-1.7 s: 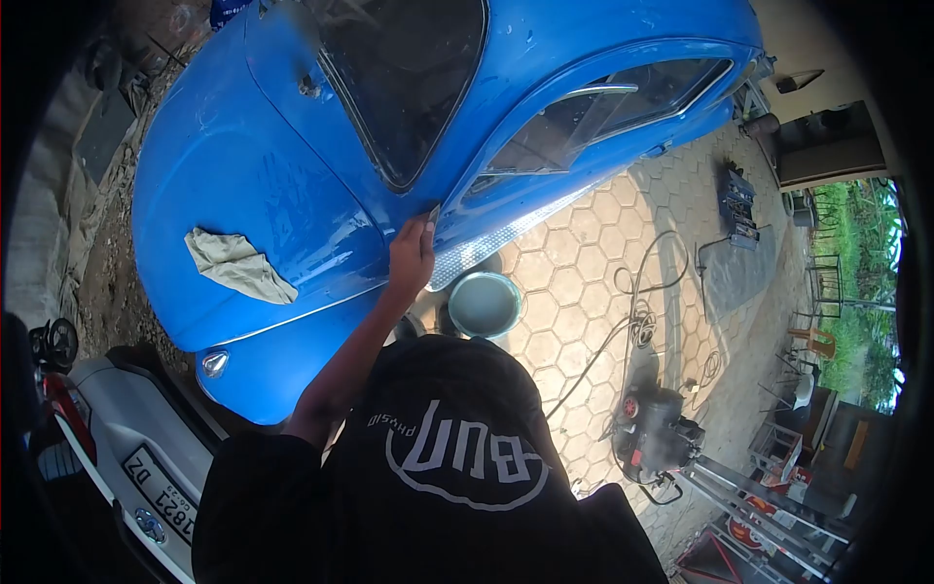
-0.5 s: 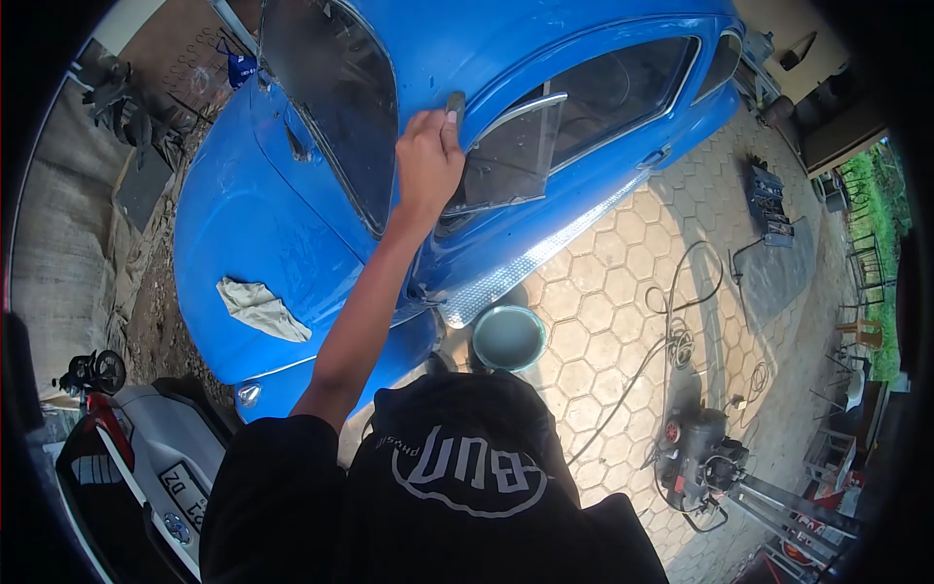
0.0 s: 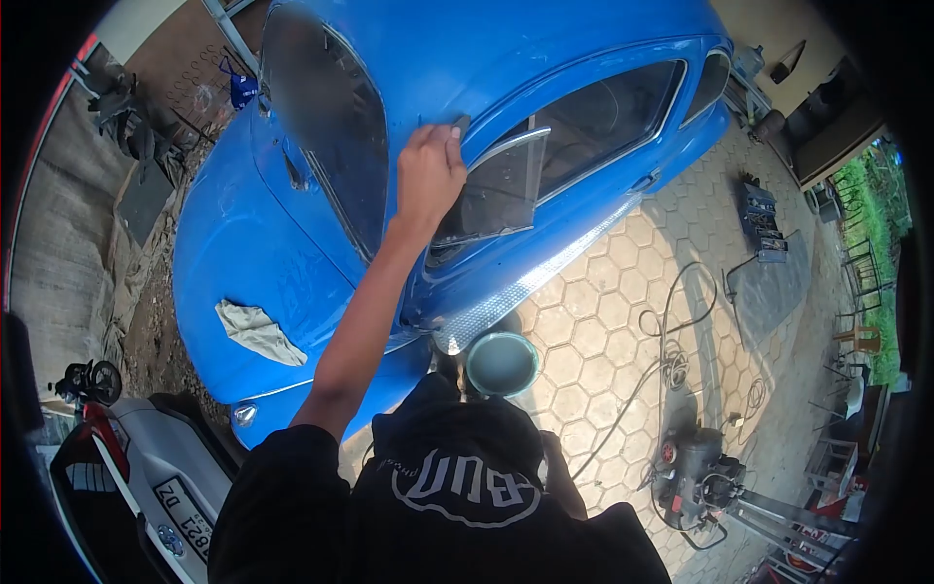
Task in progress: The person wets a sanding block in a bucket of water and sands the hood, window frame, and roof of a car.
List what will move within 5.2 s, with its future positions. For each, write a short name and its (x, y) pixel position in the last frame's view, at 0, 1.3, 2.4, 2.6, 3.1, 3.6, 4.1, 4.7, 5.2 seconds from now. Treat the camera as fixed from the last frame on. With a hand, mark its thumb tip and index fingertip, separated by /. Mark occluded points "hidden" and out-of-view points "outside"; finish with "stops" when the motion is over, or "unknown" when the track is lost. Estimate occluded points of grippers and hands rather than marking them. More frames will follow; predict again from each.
gray sanding block: (458, 127) (449, 131) (518, 95) (566, 65) (622, 52) (629, 43) (588, 50) (408, 194) (401, 276)
left hand: (452, 133)/(451, 135) (454, 146)/(454, 141) (501, 131)/(509, 93) (550, 102)/(560, 65) (602, 70)/(613, 43) (620, 58)/(627, 32) (572, 70)/(581, 39) (410, 210)/(399, 201) (406, 272)/(397, 269)
right hand: (536, 432)/(531, 434) (528, 418)/(535, 414) (527, 457)/(533, 455) (544, 439)/(545, 440) (607, 395)/(602, 393) (611, 382)/(607, 384) (622, 377)/(620, 379) (612, 378)/(608, 378) (618, 369)/(615, 367)

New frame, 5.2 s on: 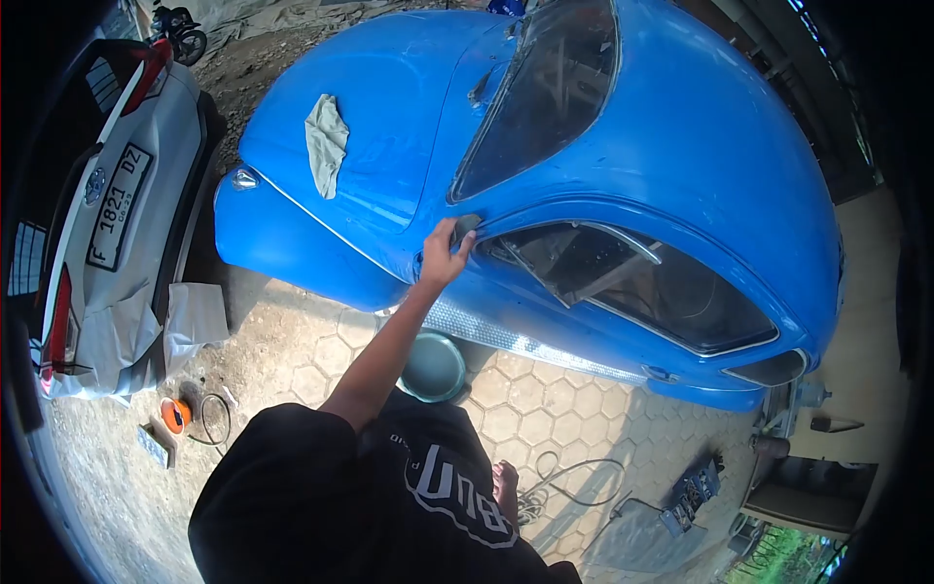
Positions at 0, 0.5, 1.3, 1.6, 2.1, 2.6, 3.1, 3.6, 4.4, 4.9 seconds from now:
gray sanding block: (466, 228) (370, 282) (369, 192) (387, 217) (416, 211) (413, 232) (420, 223) (422, 211) (414, 195) (398, 176)
left hand: (472, 230)/(468, 221) (365, 284)/(365, 279) (360, 211)/(369, 189) (380, 245)/(397, 223) (401, 238)/(427, 225) (393, 248)/(420, 243) (401, 241)/(425, 236) (403, 240)/(429, 228) (396, 228)/(422, 218) (383, 208)/(405, 188)
right hand: (501, 461)/(500, 459) (446, 454)/(447, 450) (445, 441)/(446, 438) (407, 464)/(410, 461) (323, 426)/(326, 424) (312, 407)/(316, 406) (311, 400)/(315, 399) (309, 396)/(313, 396) (307, 398)/(311, 398) (296, 411)/(300, 412)

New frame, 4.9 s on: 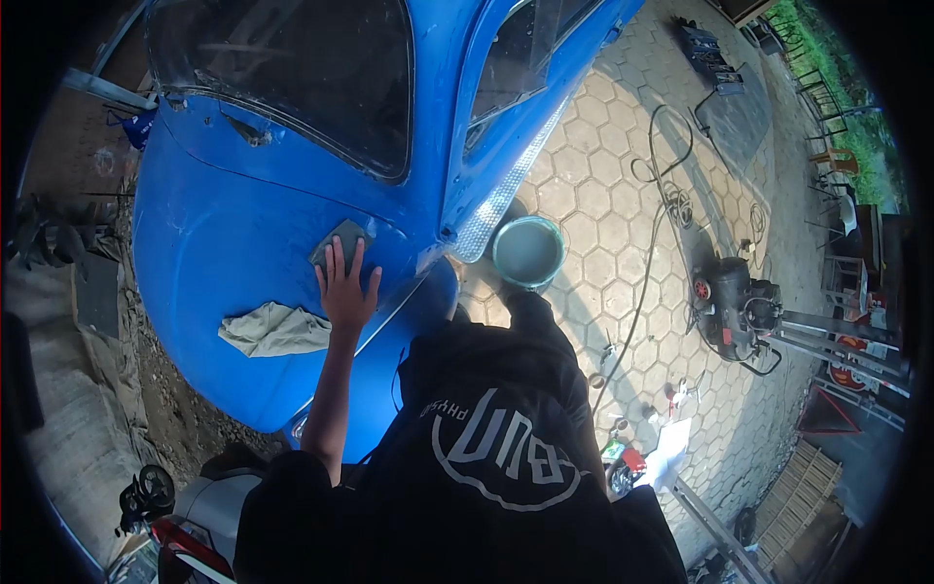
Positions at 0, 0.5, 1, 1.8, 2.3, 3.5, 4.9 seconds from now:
gray sanding block: (340, 245) (359, 244) (368, 243) (338, 292) (377, 265) (437, 317) (408, 232)
left hand: (377, 269)/(358, 238) (394, 263)/(365, 233) (399, 260)/(376, 231) (366, 302)/(339, 284) (401, 310)/(386, 283) (421, 334)/(414, 324) (376, 243)/(373, 218)
right hand: (561, 403)/(560, 398) (576, 408)/(575, 404) (582, 400)/(581, 396) (591, 390)/(591, 386) (603, 361)/(601, 355) (432, 325)/(433, 311) (417, 240)/(413, 227)

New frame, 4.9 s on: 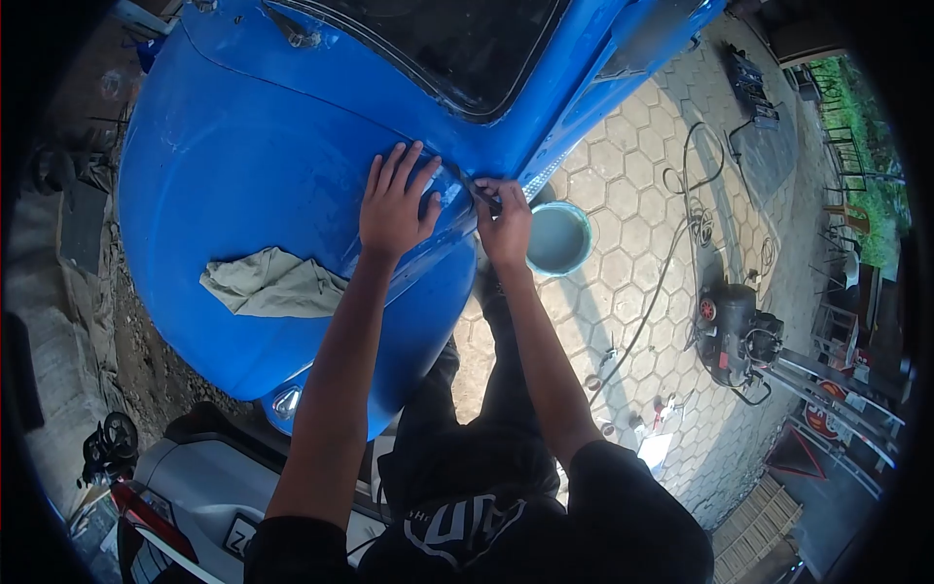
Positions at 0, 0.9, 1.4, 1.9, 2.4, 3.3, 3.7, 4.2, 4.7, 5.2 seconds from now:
gray sanding block: (474, 187) (520, 271) (511, 247) (499, 259) (486, 268) (484, 264) (474, 278) (486, 212) (474, 184) (467, 179)
left hand: (433, 193)/(437, 159) (432, 447)/(428, 430) (452, 463)/(442, 450) (449, 479)/(438, 463) (450, 467)/(441, 446) (447, 470)/(450, 460) (463, 492)/(469, 477) (425, 454)/(425, 428) (355, 192)/(343, 165) (355, 196)/(342, 166)
right hand: (482, 200)/(484, 182) (513, 290)/(520, 266) (508, 267)/(512, 243) (494, 279)/(497, 253) (484, 289)/(488, 261) (482, 286)/(486, 262) (473, 302)/(477, 276) (475, 223)/(480, 199) (471, 180)/(473, 173) (463, 181)/(482, 181)

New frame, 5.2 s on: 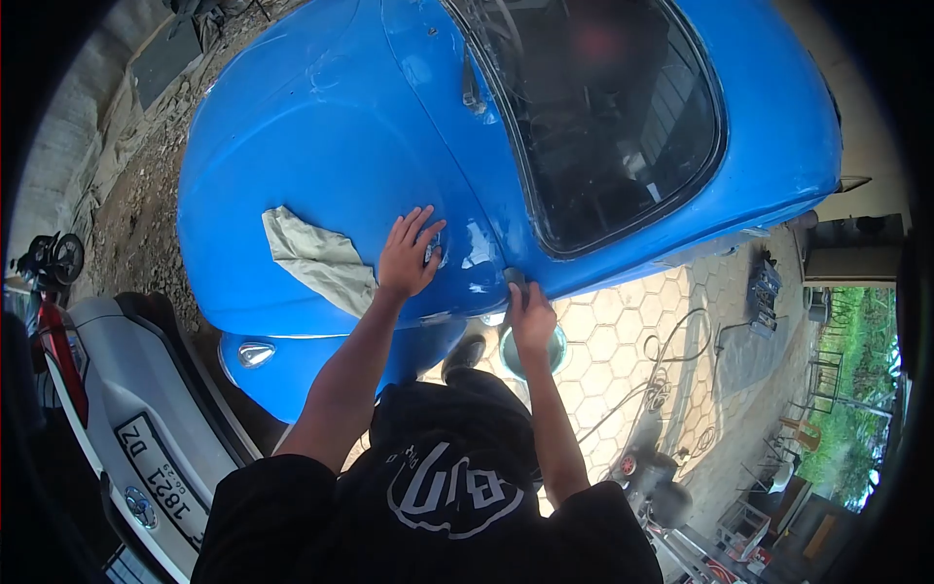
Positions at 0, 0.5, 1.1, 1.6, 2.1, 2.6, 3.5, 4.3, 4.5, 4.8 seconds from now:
gray sanding block: (515, 283) (491, 282) (492, 276) (532, 305) (514, 261) (489, 212) (493, 232) (494, 230) (501, 243) (510, 265)
right hand: (512, 284)/(523, 290) (493, 275)/(508, 281) (489, 273)/(510, 283) (522, 298)/(541, 309) (503, 250)/(523, 262) (485, 206)/(504, 216) (492, 224)/(509, 239) (491, 219)/(509, 234) (496, 232)/(512, 246) (505, 254)/(522, 269)

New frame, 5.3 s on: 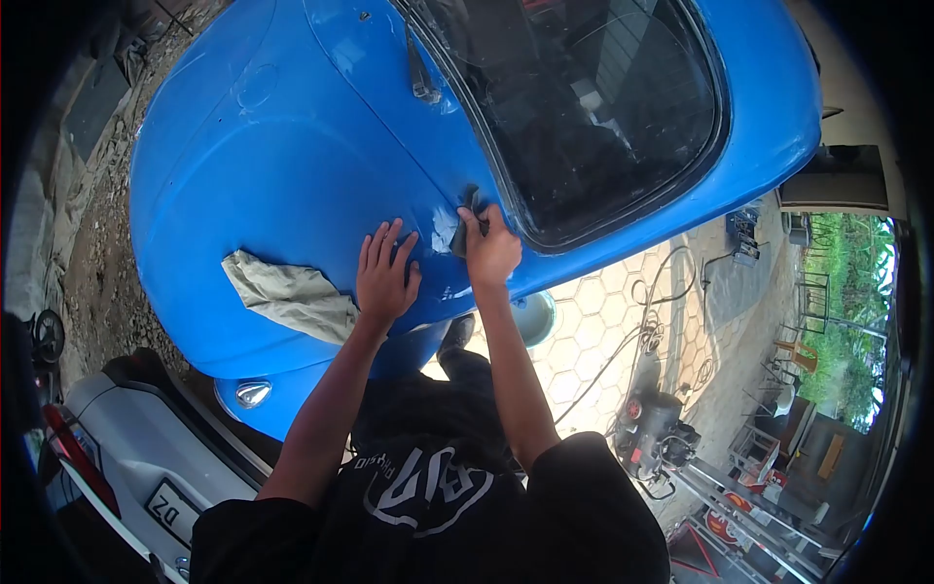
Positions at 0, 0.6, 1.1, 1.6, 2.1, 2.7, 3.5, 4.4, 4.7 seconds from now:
gray sanding block: (467, 222) (501, 274) (513, 356) (493, 391) (535, 423) (598, 406) (671, 323) (767, 185) (757, 180)
left hand: (412, 262)/(414, 233) (411, 262)/(413, 235) (414, 260)/(415, 234) (414, 393)/(416, 378) (524, 419)/(520, 414) (575, 424)/(568, 421) (665, 348)/(683, 317) (752, 206)/(774, 180) (741, 204)/(765, 174)
right hand: (463, 210)/(484, 223) (493, 265)/(513, 275) (521, 360)/(528, 351) (496, 395)/(507, 383) (544, 427)/(543, 413) (606, 394)/(602, 386) (672, 323)/(663, 312) (701, 295)/(685, 282) (635, 346)/(627, 343)

